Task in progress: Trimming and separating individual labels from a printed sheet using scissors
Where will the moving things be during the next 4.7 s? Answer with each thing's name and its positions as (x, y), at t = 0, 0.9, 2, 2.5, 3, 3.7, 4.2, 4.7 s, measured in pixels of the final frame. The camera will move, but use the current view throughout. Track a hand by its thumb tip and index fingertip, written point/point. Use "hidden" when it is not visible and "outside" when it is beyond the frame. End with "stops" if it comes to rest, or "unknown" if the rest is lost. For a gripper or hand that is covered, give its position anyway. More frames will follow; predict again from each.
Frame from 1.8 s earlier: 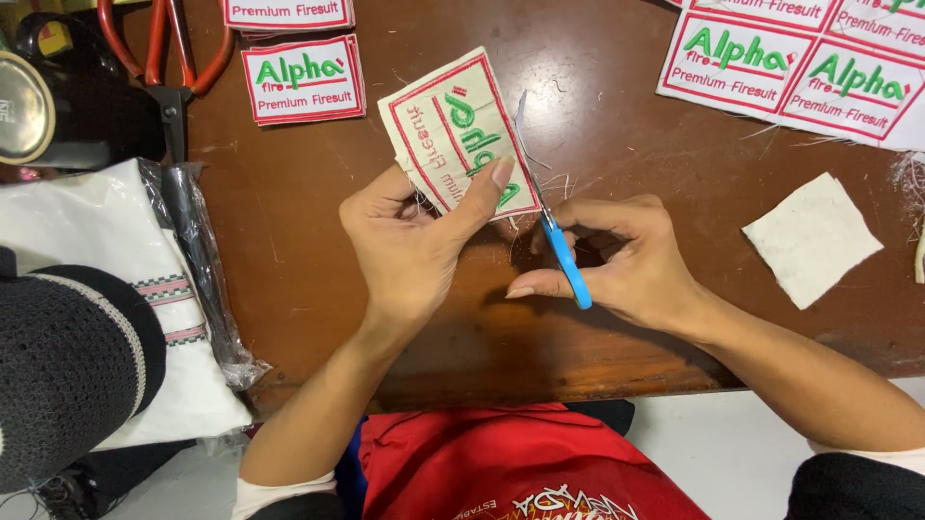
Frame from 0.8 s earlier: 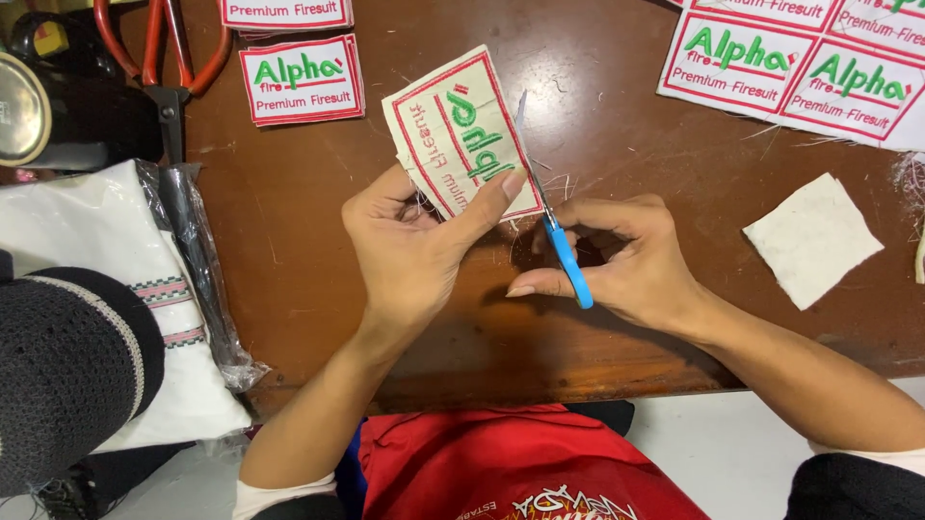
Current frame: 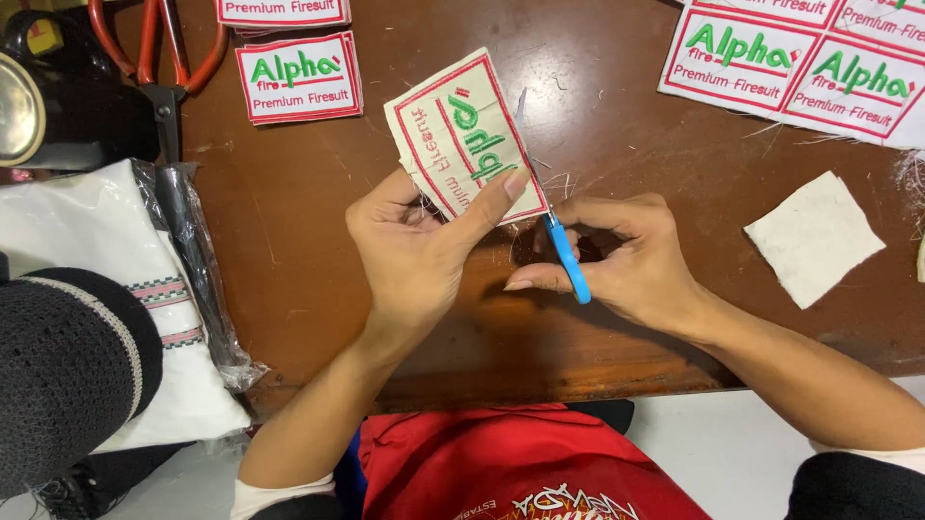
embroidered Alpha fabric label: (464, 140) (465, 140) (468, 142) (473, 145) (479, 148) (479, 156) (476, 154) (471, 149)
left hand: (515, 177)/(498, 162) (516, 178)/(499, 163) (519, 181)/(504, 161) (521, 184)/(506, 164) (527, 187)/(511, 167) (519, 174)/(512, 184) (519, 175)/(513, 171) (513, 172)/(508, 160)

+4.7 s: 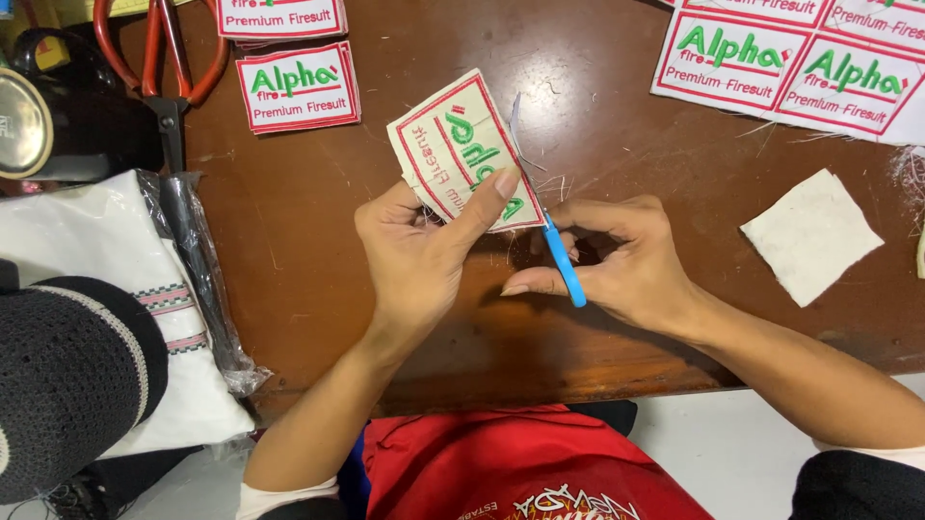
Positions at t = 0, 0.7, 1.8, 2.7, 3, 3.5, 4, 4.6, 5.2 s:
left hand: (506, 176)/(501, 165) (491, 170)/(486, 149) (497, 173)/(490, 155) (507, 180)/(504, 164) (507, 180)/(504, 164) (505, 179)/(502, 163) (507, 180)/(505, 167) (509, 181)/(506, 165) (508, 181)/(502, 176)
right hand: (510, 292)/(524, 240) (509, 298)/(537, 258) (507, 292)/(527, 249) (510, 292)/(517, 231) (512, 292)/(523, 235) (510, 291)/(521, 232) (510, 292)/(521, 232) (511, 290)/(517, 226) (512, 287)/(525, 227)

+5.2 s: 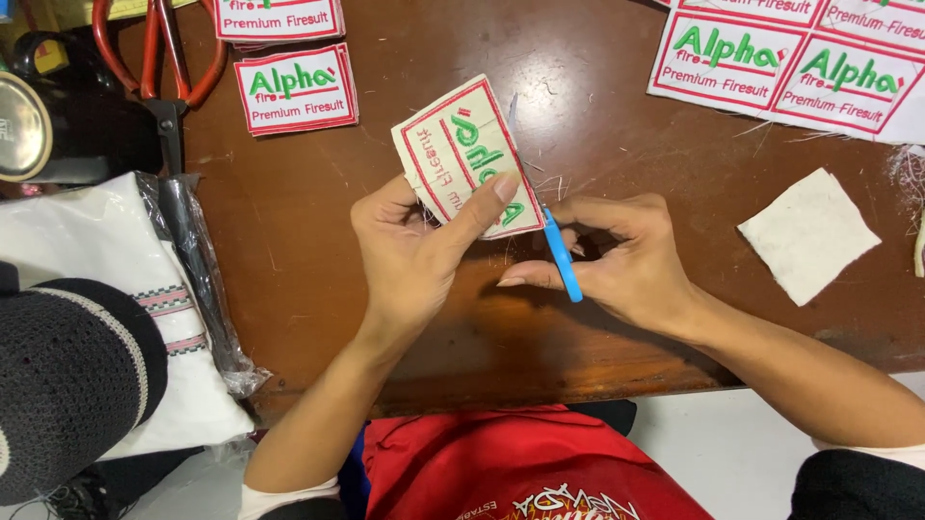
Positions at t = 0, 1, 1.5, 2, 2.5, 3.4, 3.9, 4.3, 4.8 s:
embroidered Alpha fabric label: (467, 160) (469, 173) (474, 177) stops
right hand: (510, 287)/(522, 227) (510, 292)/(527, 243) (510, 294)/(532, 249) (509, 285)/(525, 241) (511, 288)/(530, 245) (510, 294)/(533, 251) (511, 287)/(533, 246) (511, 291)/(534, 249) (511, 283)/(529, 239)

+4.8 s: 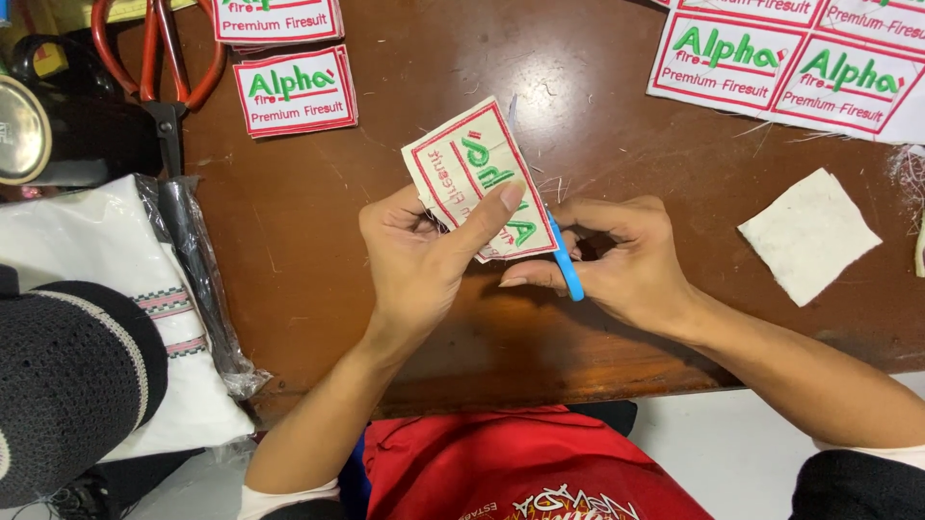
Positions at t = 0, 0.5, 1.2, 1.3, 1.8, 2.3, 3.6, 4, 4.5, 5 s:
embroidered Alpha fabric label: (478, 181) (478, 182) (472, 188) (475, 191) (476, 193) (477, 192) (479, 194) (483, 195) (485, 195) (455, 182)
left hand: (511, 189)/(506, 195) (511, 189)/(506, 195) (503, 184)/(494, 188) (505, 187)/(497, 194) (505, 188)/(501, 197) (507, 188)/(502, 186) (507, 188)/(505, 192) (511, 191)/(507, 190) (512, 193)/(510, 197) (484, 179)/(477, 171)

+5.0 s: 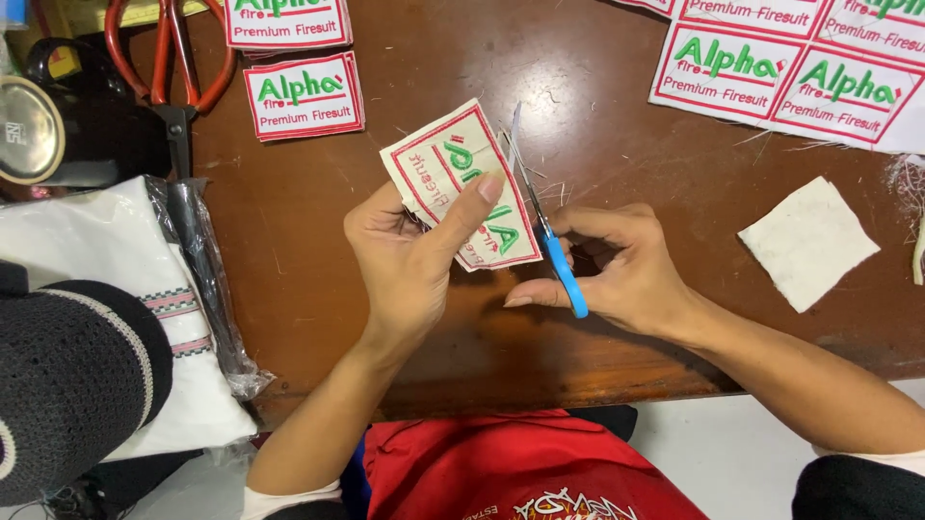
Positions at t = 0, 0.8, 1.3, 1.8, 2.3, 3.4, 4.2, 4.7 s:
embroidered Alpha fabric label: (461, 186) (492, 213) (487, 204) (492, 220) (489, 212) (487, 202) (522, 222) (521, 226)
blue-handled scissors: (545, 227) (555, 234) (554, 230) (554, 229) (550, 232) (628, 165) (616, 186) (605, 195)
left hand: (490, 183)/(483, 175) (516, 199)/(498, 199) (491, 177)/(493, 192) (509, 189)/(495, 178) (499, 185)/(488, 193) (518, 183)/(507, 177) (544, 197)/(540, 205) (546, 206)/(525, 158)
right hand: (512, 304)/(526, 254) (521, 280)/(532, 254) (520, 272)/(544, 257) (520, 279)/(543, 257) (522, 285)/(543, 263) (554, 201)/(572, 175) (551, 226)/(569, 193) (549, 231)/(564, 197)

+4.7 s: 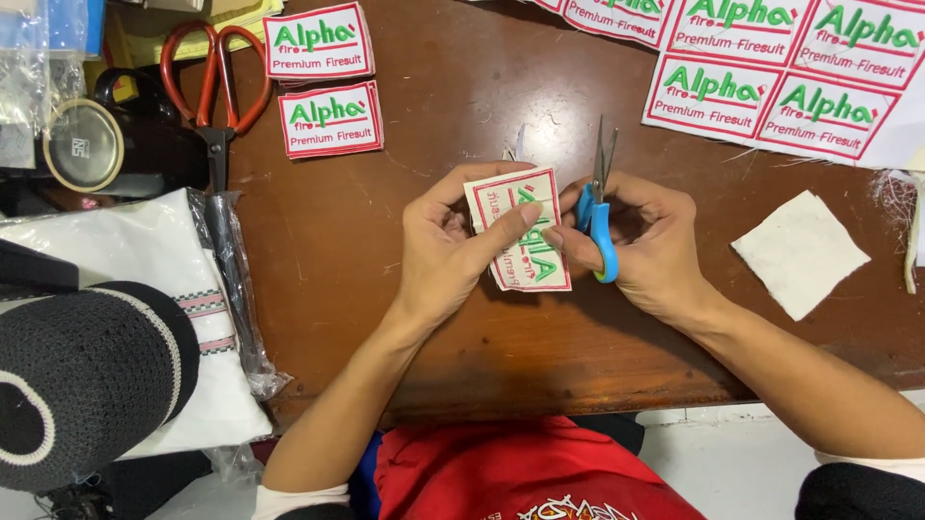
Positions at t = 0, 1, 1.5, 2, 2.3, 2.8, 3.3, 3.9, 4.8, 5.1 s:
embroidered Alpha fabric label: (520, 230) (523, 227) (529, 230) (531, 238) (529, 237) (532, 237) (503, 229) (478, 204) (526, 174) (509, 178)
blue-handled scissors: (597, 202) (600, 222) (602, 241) (608, 202) (608, 195) (608, 194) (599, 206) (567, 214) (624, 185) (606, 198)
left hand: (542, 210)/(523, 168) (541, 209)/(531, 167) (535, 221)/(544, 164) (550, 234)/(539, 211) (549, 233)/(541, 227) (555, 233)/(545, 208) (525, 200)/(511, 197) (488, 185)/(474, 173) (448, 184)/(447, 122) (554, 230)/(544, 224)
right hand: (547, 235)/(560, 205) (548, 237)/(562, 212) (551, 254)/(567, 230) (560, 216)/(573, 197) (565, 212)/(573, 196) (564, 210)/(574, 193) (548, 238)/(554, 218) (529, 260)/(539, 244) (565, 226)/(579, 220) (549, 233)/(560, 220)

